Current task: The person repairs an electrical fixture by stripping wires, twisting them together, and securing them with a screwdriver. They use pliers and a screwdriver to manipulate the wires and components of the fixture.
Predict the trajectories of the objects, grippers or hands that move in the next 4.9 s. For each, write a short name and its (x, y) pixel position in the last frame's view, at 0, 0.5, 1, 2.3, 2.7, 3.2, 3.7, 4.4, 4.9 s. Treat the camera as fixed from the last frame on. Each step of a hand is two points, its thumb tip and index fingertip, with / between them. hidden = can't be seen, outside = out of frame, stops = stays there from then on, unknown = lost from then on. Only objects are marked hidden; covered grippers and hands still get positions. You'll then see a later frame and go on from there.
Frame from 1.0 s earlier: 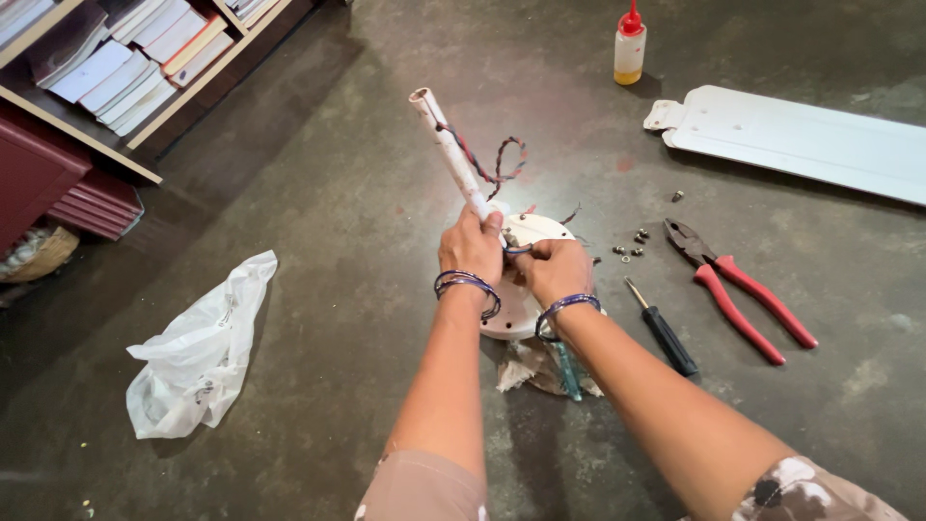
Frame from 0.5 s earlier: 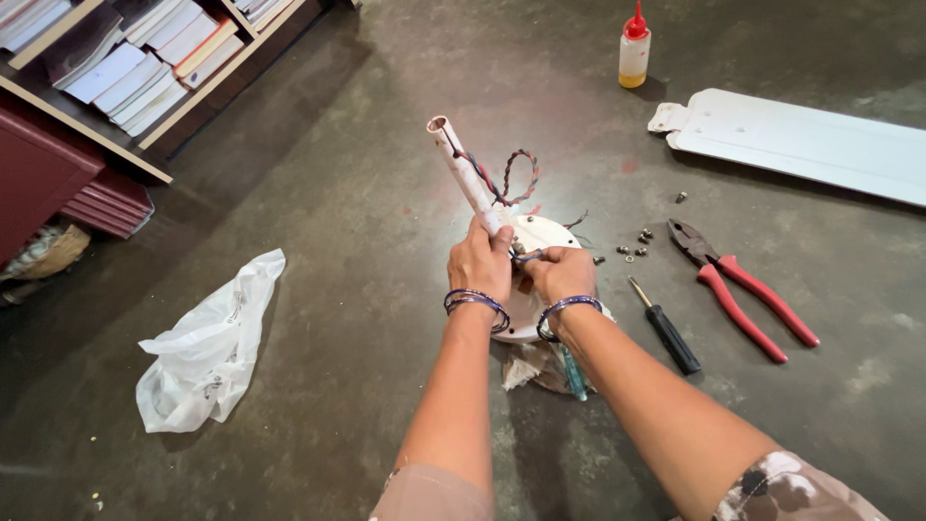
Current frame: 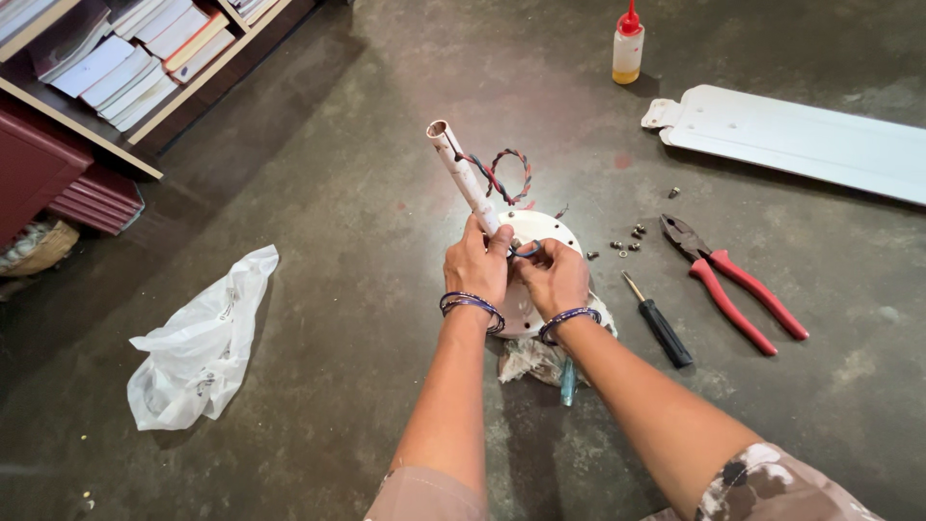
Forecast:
left hand: (508, 228)/(490, 221) (508, 230)/(492, 220) (509, 231)/(493, 221) (482, 279)/(477, 260) stops

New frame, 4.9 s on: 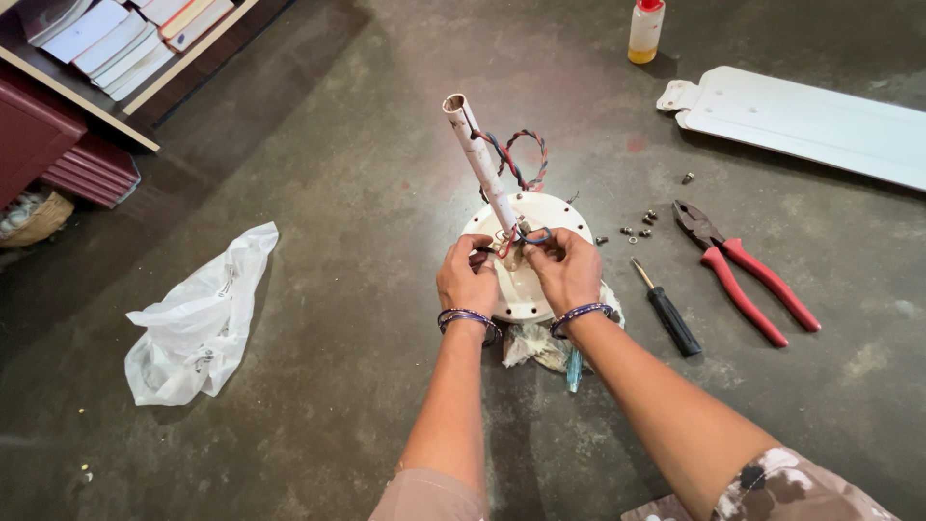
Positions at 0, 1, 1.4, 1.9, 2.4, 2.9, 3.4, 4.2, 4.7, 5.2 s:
left hand: (486, 261)/(487, 240) (518, 268)/(496, 264) (519, 267)/(497, 266) (493, 257)/(485, 238) (536, 267)/(509, 256) (508, 265)/(510, 250) (500, 272)/(509, 256) (489, 258)/(492, 239) (463, 230)/(490, 216) (479, 241)/(503, 222)
right hand: (527, 250)/(532, 243) (560, 228)/(546, 228) (565, 218)/(554, 229) (569, 214)/(559, 231) (576, 233)/(570, 236) (516, 267)/(549, 231) (555, 231)/(564, 213) (549, 224)/(554, 210) (548, 232)/(547, 218) (559, 230)/(568, 221)

